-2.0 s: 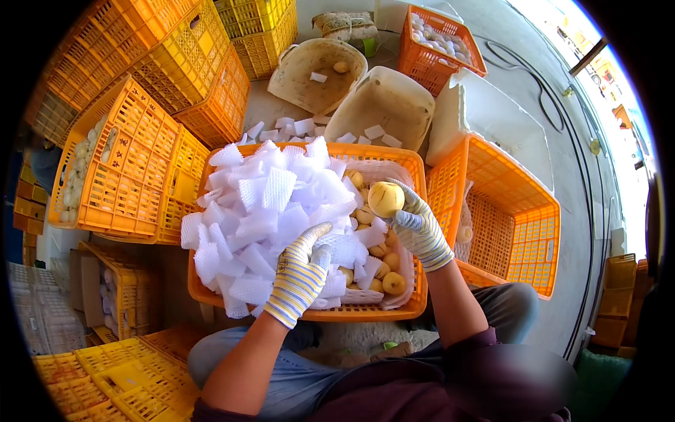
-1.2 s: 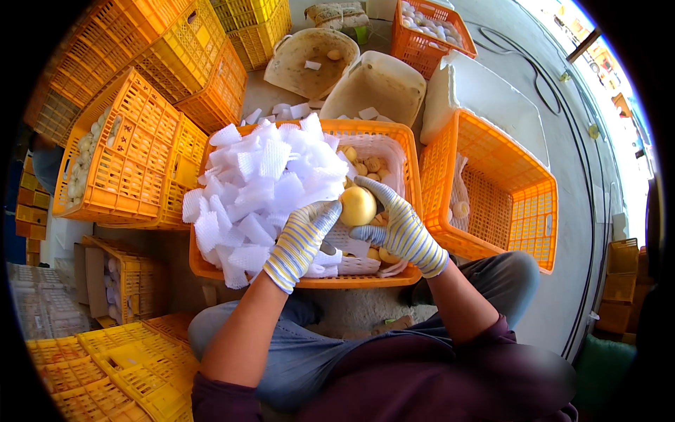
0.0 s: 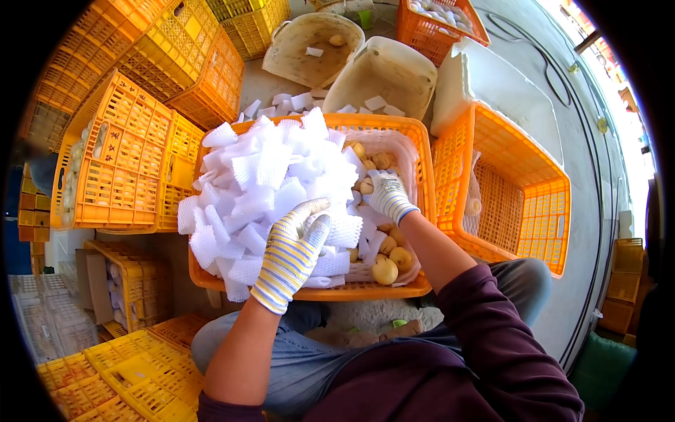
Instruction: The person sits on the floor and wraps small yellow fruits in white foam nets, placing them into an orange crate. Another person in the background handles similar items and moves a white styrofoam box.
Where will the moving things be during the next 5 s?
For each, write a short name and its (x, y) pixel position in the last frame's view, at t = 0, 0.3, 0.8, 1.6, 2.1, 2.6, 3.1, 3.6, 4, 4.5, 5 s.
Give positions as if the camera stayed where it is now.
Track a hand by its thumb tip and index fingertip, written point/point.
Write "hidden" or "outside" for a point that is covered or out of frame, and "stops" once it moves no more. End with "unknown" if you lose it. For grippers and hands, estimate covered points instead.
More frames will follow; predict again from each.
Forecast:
white foam net: (341, 230) (345, 214) (374, 224) (351, 229) (477, 208) hidden hidden hidden hidden hidden hidden
small yellow striped fruit: (368, 186) (383, 189) (347, 227) (343, 236) (477, 208) hidden hidden hidden hidden hidden hidden
white foam net: hidden hidden hidden hidden (382, 213) (382, 213) (379, 215) (360, 237) (354, 241) (345, 230) (330, 265)
small yellow fruit: hidden hidden hidden (355, 150) (355, 150) (355, 150) (355, 150) (355, 150) (355, 150) (369, 149) (339, 208)
left hand: (330, 218)/(328, 202) (340, 221)/(332, 194) (330, 239)/(343, 187) (357, 250)/(344, 209) (331, 238)/(325, 205) (337, 247)/(333, 223) (343, 245)/(339, 214) (349, 245)/(347, 212) (345, 248)/(346, 215) (337, 237)/(335, 206) (328, 210)/(331, 193)
right hand: (367, 193)/(371, 174) (392, 207)/(381, 168) (395, 213)/(364, 189) (360, 244)/(366, 206) (469, 204)/(475, 195) (376, 170)/(377, 151) (385, 219)/(388, 209) (368, 241)/(366, 231) (378, 171)/(366, 175) (373, 148)/(373, 144) (363, 231)/(356, 205)

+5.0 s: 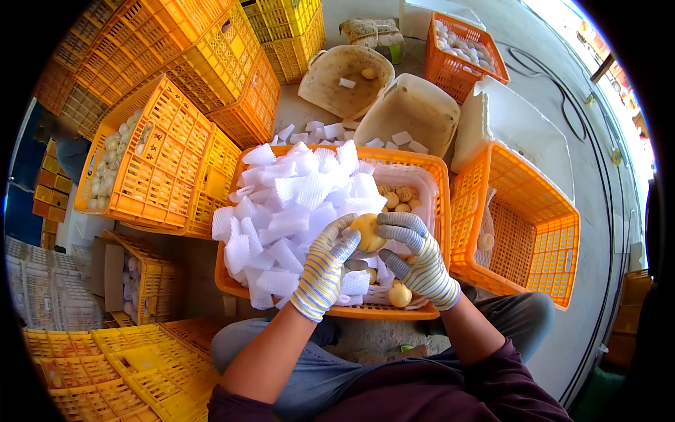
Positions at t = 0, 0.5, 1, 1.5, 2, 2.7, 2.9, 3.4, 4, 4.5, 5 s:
white foam net: (354, 282) (402, 253) (402, 260) (403, 271) (380, 251) (482, 254) hidden hidden hidden hidden hidden
small yellow fruit: (367, 232) (378, 256) (379, 255) (382, 268) (373, 251) (482, 254) hidden hidden hidden hidden hidden
left hand: (358, 233)/(360, 219) (367, 263)/(371, 217) (370, 263)/(372, 218) (369, 271)/(379, 226) (383, 264)/(367, 224) (360, 255)/(354, 226) (333, 249)/(324, 223) (333, 247)/(330, 217) (334, 243)/(325, 215) (335, 234)/(325, 205) (327, 231)/(316, 205)
right hand: (386, 254)/(383, 230) (406, 239)/(380, 221) (409, 251)/(380, 224) (410, 267)/(387, 234) (384, 270)/(389, 238) (483, 254)/(489, 245) (483, 227)/(487, 224) (365, 231)/(361, 217) (351, 262)/(356, 225) (394, 214)/(403, 204) (429, 198)/(407, 194)

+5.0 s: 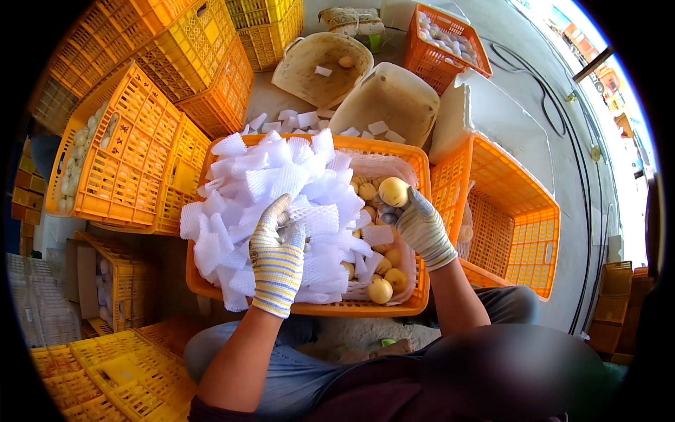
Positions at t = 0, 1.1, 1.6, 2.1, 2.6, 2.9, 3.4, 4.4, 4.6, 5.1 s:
white foam net: (314, 218) (387, 255) (383, 250) (352, 234) (360, 252) (369, 248) (388, 247) (376, 262) (367, 273) (354, 238)
small yellow fruit: (393, 192) (368, 270) (371, 264) (357, 248) (374, 262) (378, 258) (396, 253) (381, 249) (394, 253) (406, 269)
left hand: (304, 225)/(291, 197) (348, 273)/(350, 208) (346, 264)/(348, 208) (357, 256)/(339, 210) (371, 265)/(352, 232) (375, 267)/(362, 226) (370, 268)/(363, 225) (354, 244)/(358, 235) (375, 276)/(370, 240) (337, 241)/(334, 210)
right hand: (413, 189)/(389, 185) (428, 251)/(363, 218) (387, 249)/(389, 212) (368, 276)/(377, 239) (357, 276)/(371, 226) (377, 262)/(375, 222) (403, 241)/(397, 218) (366, 270)/(381, 224) (371, 269)/(377, 226) (398, 281)/(398, 250)

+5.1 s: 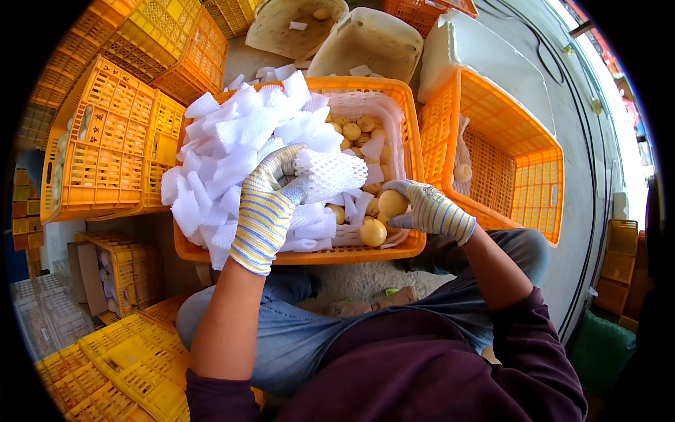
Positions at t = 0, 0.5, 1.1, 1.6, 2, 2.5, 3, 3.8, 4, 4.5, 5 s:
white foam net: (330, 173) (313, 167) (290, 153) (292, 151) (294, 155) (299, 180) (317, 166) (332, 189) (444, 109) (464, 182) hidden
small yellow fruit: (393, 204) (364, 236) stops
small yellow striped fruit: hidden hidden hidden (368, 124) (363, 145) (326, 167) (324, 165) (332, 189) (441, 109) (464, 182) hidden
left hand: (312, 178)/(306, 147) (297, 170)/(290, 146) (269, 164)/(260, 139) (275, 156)/(267, 142) (277, 158)/(271, 140) (304, 167)/(305, 163) (329, 174)/(311, 138) (329, 182)/(323, 162) (298, 168)/(293, 150) (247, 152)/(257, 138) (262, 159)/(265, 145)
right hand: (390, 220)/(386, 188) (352, 220)/(355, 210) (352, 141)/(351, 127) (397, 118)/(348, 117) (385, 149)/(350, 138) (323, 193)/(330, 149) (344, 167)/(342, 129) (339, 210)/(332, 155) (437, 128)/(453, 107) (459, 163)/(463, 170) (371, 157)/(368, 148)

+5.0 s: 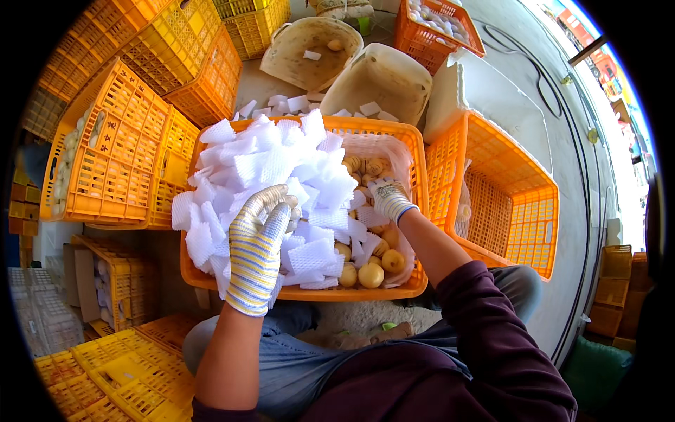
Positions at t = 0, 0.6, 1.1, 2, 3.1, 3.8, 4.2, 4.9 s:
white foam net: (372, 216) (356, 218) (350, 237) (321, 224) (370, 224) (325, 215) (365, 213) (462, 211)
small yellow striped fruit: hidden hidden hidden (378, 198) (353, 238) (321, 219) (359, 214) (462, 211)
left hand: (284, 203)/(285, 188) (336, 228)/(326, 203) (347, 252)/(348, 219) (312, 227)/(313, 200) (351, 259)/(348, 193) (341, 227)/(319, 195) (342, 221)/(330, 202) (314, 221)/(306, 202)
right hand: (376, 198)/(373, 188) (369, 222)/(363, 211) (360, 244)/(352, 246) (379, 200)/(380, 190) (397, 216)/(366, 185) (356, 239)/(355, 191) (357, 241)/(363, 193) (467, 197)/(471, 193)

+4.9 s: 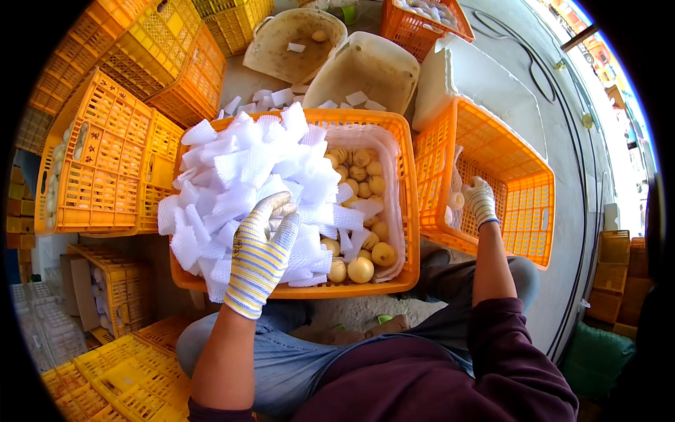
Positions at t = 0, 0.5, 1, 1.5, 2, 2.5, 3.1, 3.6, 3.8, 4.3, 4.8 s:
white foam net: (367, 209) (367, 209) (339, 224) (332, 236) (319, 224) (321, 214) (320, 214) (298, 200) (322, 205) (322, 216) (354, 224)
small yellow fruit: hidden hidden hidden hidden hidden hidden hidden (368, 189) (365, 198) (343, 226) (330, 226)
left hand: (298, 218)/(289, 198) (306, 219)/(300, 200) (328, 227)/(314, 199) (327, 244)/(328, 210) (308, 222)/(305, 200) (305, 216)/(303, 194) (303, 219)/(302, 196) (288, 209)/(282, 187) (313, 212)/(307, 189) (348, 246)/(320, 185) (319, 236)/(323, 179)
right hand: (462, 185)/(466, 180) (375, 193)/(372, 184) (345, 231)/(342, 217) (335, 254)/(327, 247) (332, 184)/(337, 169) (330, 185)/(340, 171) (348, 198)/(353, 194) (361, 204)/(364, 177) (360, 225)/(359, 179) (340, 249)/(339, 201) (372, 217)/(334, 193)

